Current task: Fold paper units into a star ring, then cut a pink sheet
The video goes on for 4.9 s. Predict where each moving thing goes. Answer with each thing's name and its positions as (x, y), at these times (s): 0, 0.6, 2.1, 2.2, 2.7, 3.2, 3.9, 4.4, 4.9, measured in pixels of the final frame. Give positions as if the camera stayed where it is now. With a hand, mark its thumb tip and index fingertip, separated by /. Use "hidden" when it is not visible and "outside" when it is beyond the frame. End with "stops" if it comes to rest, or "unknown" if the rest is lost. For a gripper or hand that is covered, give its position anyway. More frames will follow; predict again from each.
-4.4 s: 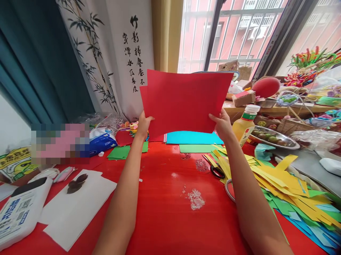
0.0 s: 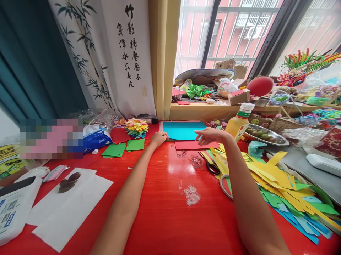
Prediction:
left hand: (165, 137)/(169, 139) (160, 137)/(165, 130) (162, 127)/(163, 127) (163, 127)/(163, 127) (163, 127)/(167, 129) (165, 131)/(167, 131) (163, 136)/(167, 131) (165, 141)/(169, 135) (164, 139)/(165, 137)
right hand: (194, 132)/(197, 141) (179, 138)/(180, 135) (184, 138)/(182, 137) (184, 138)/(182, 137) (182, 139)/(178, 136) (184, 137)/(182, 137) (184, 131)/(184, 134) (182, 130)/(184, 135) (179, 132)/(179, 135)

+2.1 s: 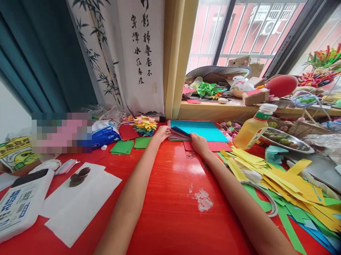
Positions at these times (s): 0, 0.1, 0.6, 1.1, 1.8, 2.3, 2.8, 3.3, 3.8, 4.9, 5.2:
left hand: (171, 125)/(172, 126) (172, 126)/(173, 126) (173, 126)/(176, 128) (174, 130)/(176, 130) (171, 135)/(176, 130) (174, 140)/(177, 135) (173, 138)/(173, 136) (172, 138)/(171, 138) (172, 136)/(170, 137) (169, 134)/(172, 133) (170, 134)/(173, 133)
right hand: (194, 138)/(191, 137) (194, 138)/(191, 137) (192, 139)/(188, 136) (194, 138)/(191, 137) (193, 131)/(194, 134) (192, 130)/(193, 135) (189, 132)/(188, 135) stops

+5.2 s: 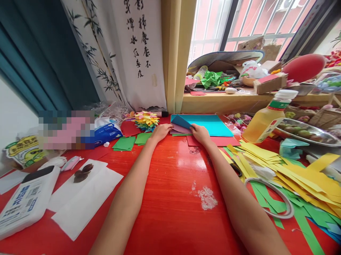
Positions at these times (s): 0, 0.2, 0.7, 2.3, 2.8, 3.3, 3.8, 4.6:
left hand: (172, 129)/(175, 128) (172, 128)/(175, 127) (172, 123)/(172, 125) (173, 127)/(175, 123) (171, 126)/(172, 124) (172, 126)/(173, 124) (175, 127)/(177, 122) (178, 132)/(183, 130)

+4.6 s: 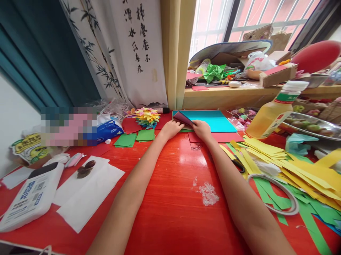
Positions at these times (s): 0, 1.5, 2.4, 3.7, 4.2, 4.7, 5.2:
pale green paper sheet: hidden hidden (188, 143) (193, 142) (172, 162) (142, 189) (99, 228)
green paper sheet: hidden hidden (175, 123) (191, 145) stops
left hand: (179, 128)/(184, 126) (178, 128)/(183, 126) (184, 165)/(187, 158) (179, 147)/(185, 147) unknown

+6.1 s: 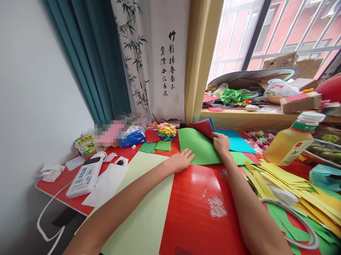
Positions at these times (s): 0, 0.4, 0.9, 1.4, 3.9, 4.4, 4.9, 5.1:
green paper sheet: (204, 147) (203, 145) (202, 144) (199, 141) hidden (203, 145) hidden hidden
left hand: (189, 163)/(194, 156) (194, 157)/(198, 154) (198, 157)/(196, 152) (198, 150)/(199, 150) unknown
right hand: (214, 135)/(212, 133) (214, 134)/(211, 131) (214, 132)/(211, 130) (210, 132)/(203, 130) (205, 135)/(202, 135) (204, 143)/(203, 141) stops

